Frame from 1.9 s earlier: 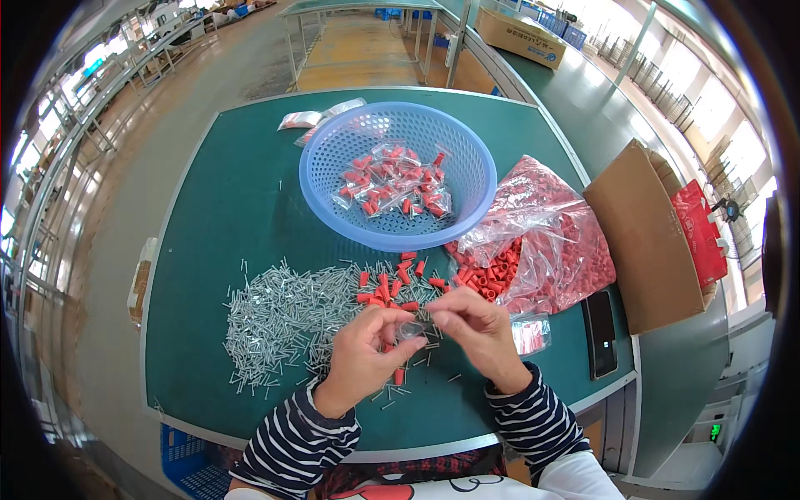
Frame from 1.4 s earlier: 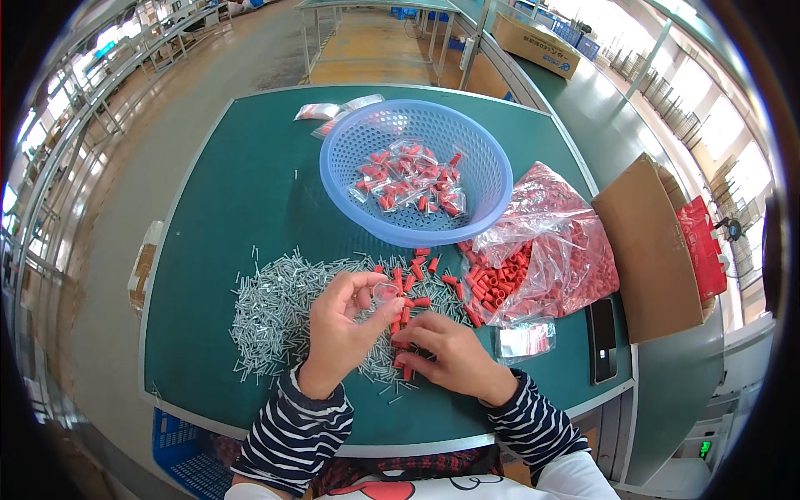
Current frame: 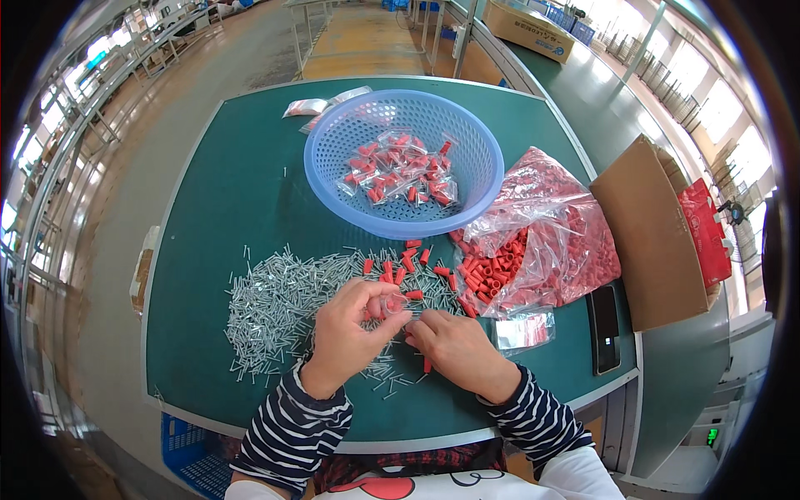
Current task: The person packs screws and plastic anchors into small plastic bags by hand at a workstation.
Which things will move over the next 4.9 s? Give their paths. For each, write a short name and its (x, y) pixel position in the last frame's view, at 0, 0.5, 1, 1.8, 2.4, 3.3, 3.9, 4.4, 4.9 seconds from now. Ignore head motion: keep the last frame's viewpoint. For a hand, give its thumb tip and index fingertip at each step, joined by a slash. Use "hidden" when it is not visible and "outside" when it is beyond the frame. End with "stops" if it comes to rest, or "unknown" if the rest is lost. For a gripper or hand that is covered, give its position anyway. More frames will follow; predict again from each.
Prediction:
small clear zip bag: (390, 306) (406, 316) (414, 326) (391, 311) (405, 318) (425, 326) (429, 315) hidden hidden
red plastic anchor: hidden (460, 312) (422, 327) (388, 311) (402, 318) hidden hidden hidden hidden
left hand: (402, 318)/(395, 289) (412, 328)/(408, 300) (424, 337)/(416, 311) (409, 321)/(398, 294) (421, 329)/(406, 305) (412, 327)/(411, 320) (414, 318)/(415, 303) (408, 330)/(421, 304) (406, 318)/(409, 303)
right hand: (413, 344)/(417, 334) (437, 316)/(436, 305) (418, 335)/(418, 297) (420, 352)/(423, 333) (435, 333)/(430, 311) (432, 326)/(431, 315) (441, 307)/(434, 294) (394, 351)/(395, 326) (420, 327)/(423, 320)

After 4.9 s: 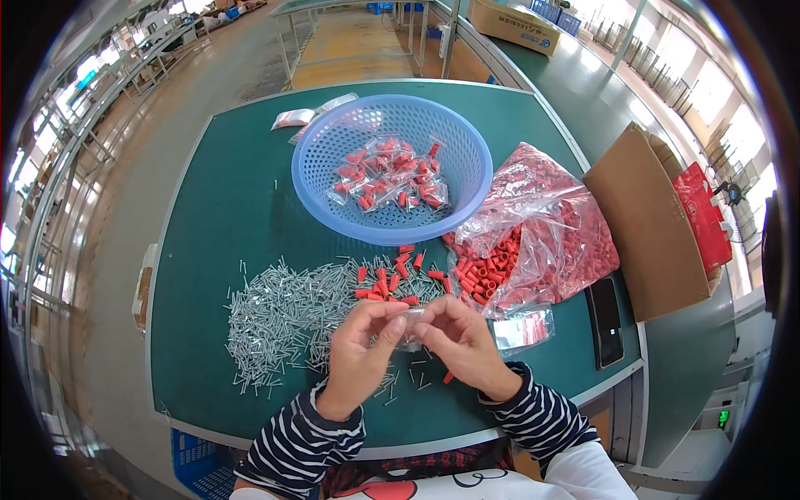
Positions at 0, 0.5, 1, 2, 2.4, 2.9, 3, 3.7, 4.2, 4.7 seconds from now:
small clear zip bag: (411, 327) (417, 337) (414, 325) (409, 334) (399, 316) (409, 329) (407, 329) (407, 334) (402, 325) (398, 322)
left hand: (401, 324)/(403, 309) (406, 330)/(405, 319) (405, 335)/(395, 332) (400, 334)/(396, 334) (394, 332)/(390, 334) (396, 322)/(396, 307) (394, 323)/(391, 303) (419, 353)/(418, 313) (412, 344)/(405, 316) (409, 336)/(400, 309)
right hand: (415, 333)/(418, 325) (425, 330)/(414, 320) (428, 325)/(420, 314) (417, 340)/(421, 333) (421, 345)/(413, 331) (418, 345)/(416, 329) (421, 342)/(421, 327) (428, 353)/(413, 339) (444, 332)/(433, 313) (443, 344)/(443, 336)

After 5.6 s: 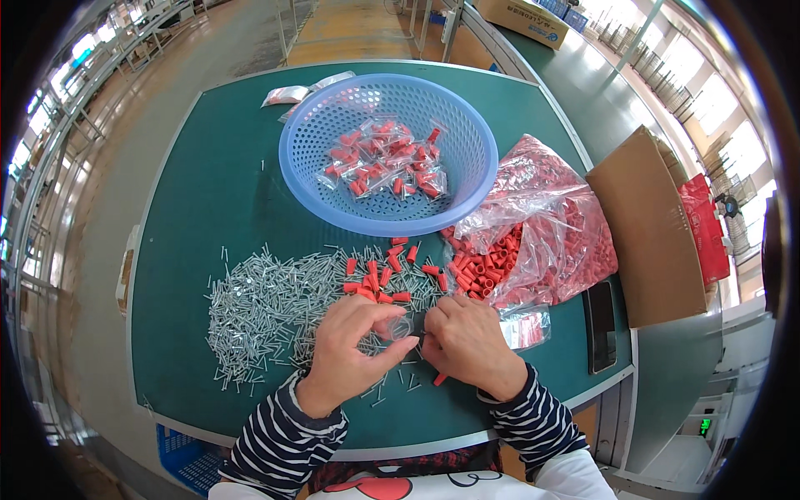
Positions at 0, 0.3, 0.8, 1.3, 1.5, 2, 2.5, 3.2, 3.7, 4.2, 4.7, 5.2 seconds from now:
small clear zip bag: (395, 327) (402, 331) (399, 332) (440, 390) (432, 383) (402, 338) (397, 330) (390, 333) (398, 336) (406, 329) (407, 333) (450, 196)
red plastic anchor: (401, 296) (401, 296) (401, 296) (401, 296) (408, 294) (425, 290) (435, 320) (396, 328) hidden hidden hidden hidden
left hand: (404, 342)/(398, 314) (413, 344)/(408, 317) (416, 342)/(407, 315) (452, 397)/(450, 375) (450, 392)/(448, 369) (422, 347)/(409, 321) (413, 339)/(400, 312) (419, 345)/(391, 325) (403, 340)/(390, 326) (394, 328)/(388, 323) (398, 337)/(391, 330) (386, 320)/(382, 311)
right hand: (432, 337)/(436, 327) (423, 334)/(428, 325) (420, 333)/(418, 323) (408, 308)/(395, 281) (405, 298)/(382, 278) (433, 295)/(423, 281) (435, 341)/(420, 312) (421, 343)/(410, 316) (409, 341)/(404, 325) (414, 332)/(412, 319) (414, 334)/(414, 329) (512, 256)/(502, 236)

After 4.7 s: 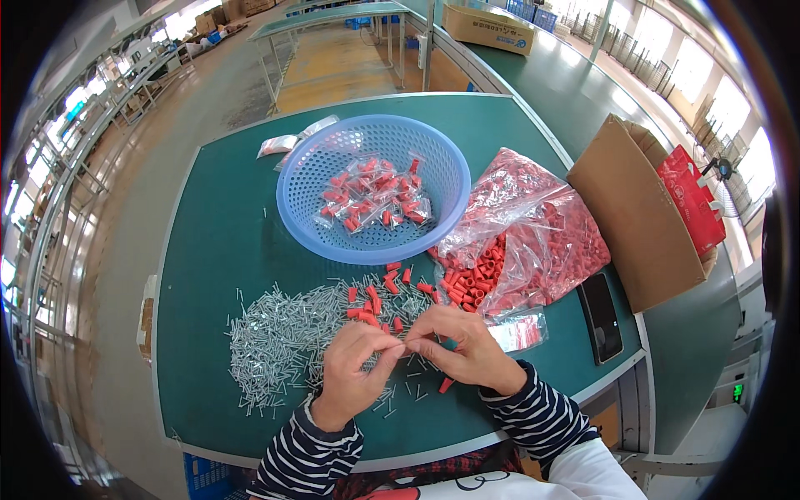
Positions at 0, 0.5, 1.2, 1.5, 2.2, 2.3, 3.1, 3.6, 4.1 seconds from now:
small clear zip bag: (405, 344) (428, 219) hidden hidden hidden hidden hidden hidden hidden
stack of red-striped zip bags: (518, 332) (518, 332) (500, 342) (495, 342) (438, 380) (436, 385) (357, 435) (348, 444) outside
clear plastic wrapper: (519, 332) (519, 332) (499, 343) (493, 342) (448, 375) (447, 377) (366, 415) (397, 418) outside
left hand: (401, 350)/(394, 345) (390, 337)/(385, 329) (441, 370)/(444, 353) (461, 364)/(461, 335) (435, 384)/(440, 363) (435, 387)/(441, 368) (380, 436)/(390, 410) (358, 437)/(369, 419) (358, 497)/(366, 487)
right hand: (415, 346)/(414, 341) (492, 264)/(481, 247) (511, 343)/(522, 336) (510, 340)/(512, 336) (465, 368)/(469, 354) (457, 375)/(459, 358) (381, 392)/(388, 386) (377, 384)/(367, 377) (357, 493)/(340, 497)

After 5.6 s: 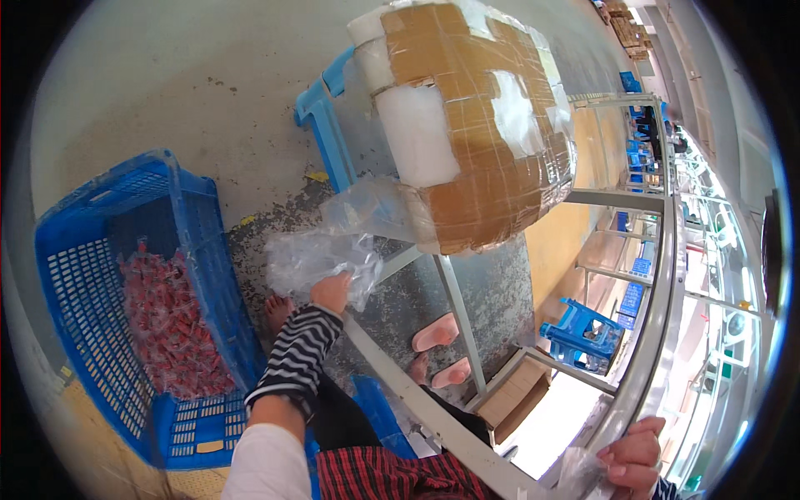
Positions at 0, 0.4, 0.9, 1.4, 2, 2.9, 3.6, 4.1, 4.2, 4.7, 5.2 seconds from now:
stack of red-striped zip bags: hidden hidden hidden hidden hidden outside outside (583, 484) (579, 472) outside (588, 483)
clear plastic wrapper: (580, 472) (567, 459) hidden hidden hidden hidden hidden hidden hidden hidden hidden
large translucent plastic bag: (320, 262) (366, 338) outside (306, 469) (315, 279) outside hidden hidden hidden hidden hidden
left hand: (342, 289)/(343, 288) (293, 371)/(301, 366) outside outside (360, 319)/(367, 305) outside (593, 496)/(579, 496) (606, 460)/(588, 470) (608, 450)/(592, 462) (596, 492)/(570, 493) (608, 468)/(588, 478)
right hand: (594, 479)/(589, 467) (606, 440)/(601, 435) outside (400, 417)/(405, 368) (576, 372)/(572, 346) outside outside/(568, 496) (572, 498)/(584, 487) outside/(583, 491) outside/(572, 499) (582, 492)/(581, 489)

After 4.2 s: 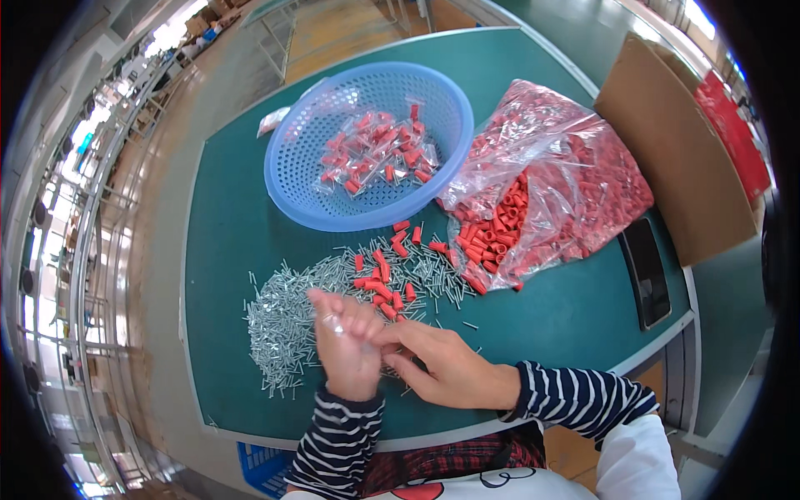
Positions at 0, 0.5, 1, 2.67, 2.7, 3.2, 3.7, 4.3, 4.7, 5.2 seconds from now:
stack of red-striped zip bags: (346, 331) (377, 364) (356, 332) hidden hidden hidden hidden (385, 353) stops
small clear zip bag: hidden hidden (380, 333) (409, 319) (409, 320) (422, 343) (414, 331) (421, 331) stops
left hand: (300, 295)/(333, 309) (342, 342)/(384, 356) (321, 298)/(359, 322) (396, 322)/(401, 313) (400, 325)/(403, 314) (405, 330)/(400, 324) (411, 332)/(398, 332) (417, 335)/(413, 328) (413, 334)/(413, 335) (419, 336)/(417, 327)
right hand: (394, 365)/(379, 341) (393, 389)/(391, 363) (394, 336)/(396, 331) (423, 321)/(422, 304) (420, 325)/(417, 312) (421, 329)/(414, 323) (424, 329)/(425, 316) (431, 334)/(431, 325) (438, 339)/(444, 330) (435, 338)/(435, 331)

